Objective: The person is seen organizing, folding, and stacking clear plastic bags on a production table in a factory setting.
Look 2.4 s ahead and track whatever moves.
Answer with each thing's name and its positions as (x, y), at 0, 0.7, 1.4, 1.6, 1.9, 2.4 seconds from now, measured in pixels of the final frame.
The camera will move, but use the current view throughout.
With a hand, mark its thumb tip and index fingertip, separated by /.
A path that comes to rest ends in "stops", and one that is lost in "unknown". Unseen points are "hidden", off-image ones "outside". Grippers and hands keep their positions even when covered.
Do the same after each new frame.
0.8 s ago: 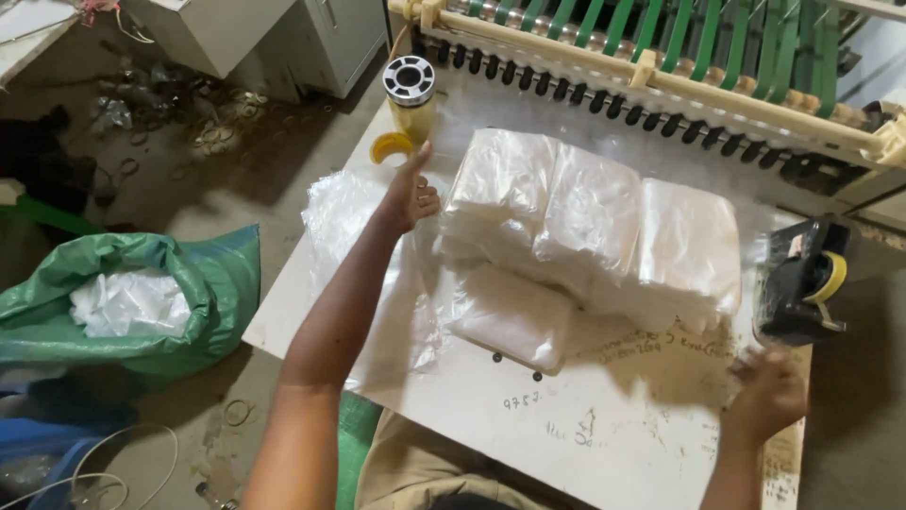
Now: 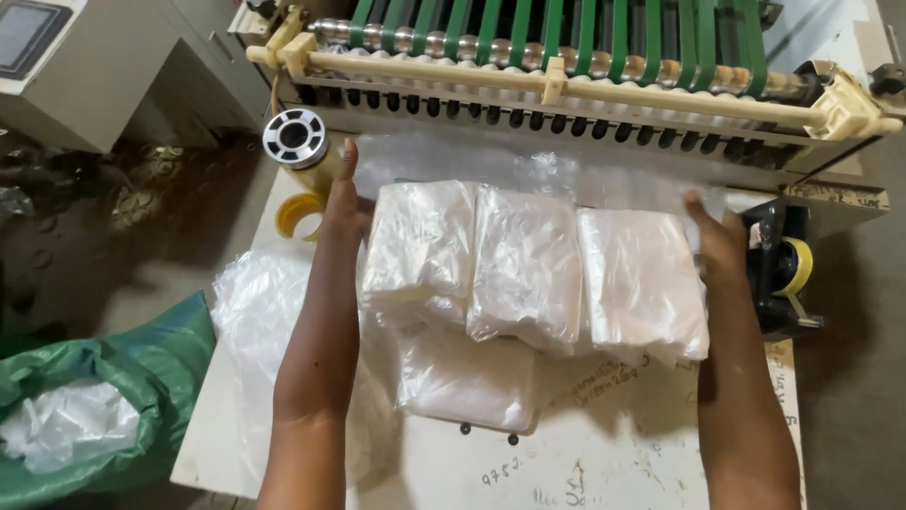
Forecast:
stack of clear plastic bags: (439, 162) (252, 193) (590, 435) (592, 501) (559, 487) (565, 491)
stack of clear plastic bags: (637, 184) (721, 310) (702, 492) stops
left hand: (356, 138)/(379, 163) (266, 229)/(192, 257) outside/(548, 480) outside/(535, 509) outside/(512, 505) outside/(494, 463)
right hand: (682, 204)/(707, 214) (748, 368)/(729, 339) (593, 478)/(602, 444) outside/(620, 475) outside outside/(568, 506)

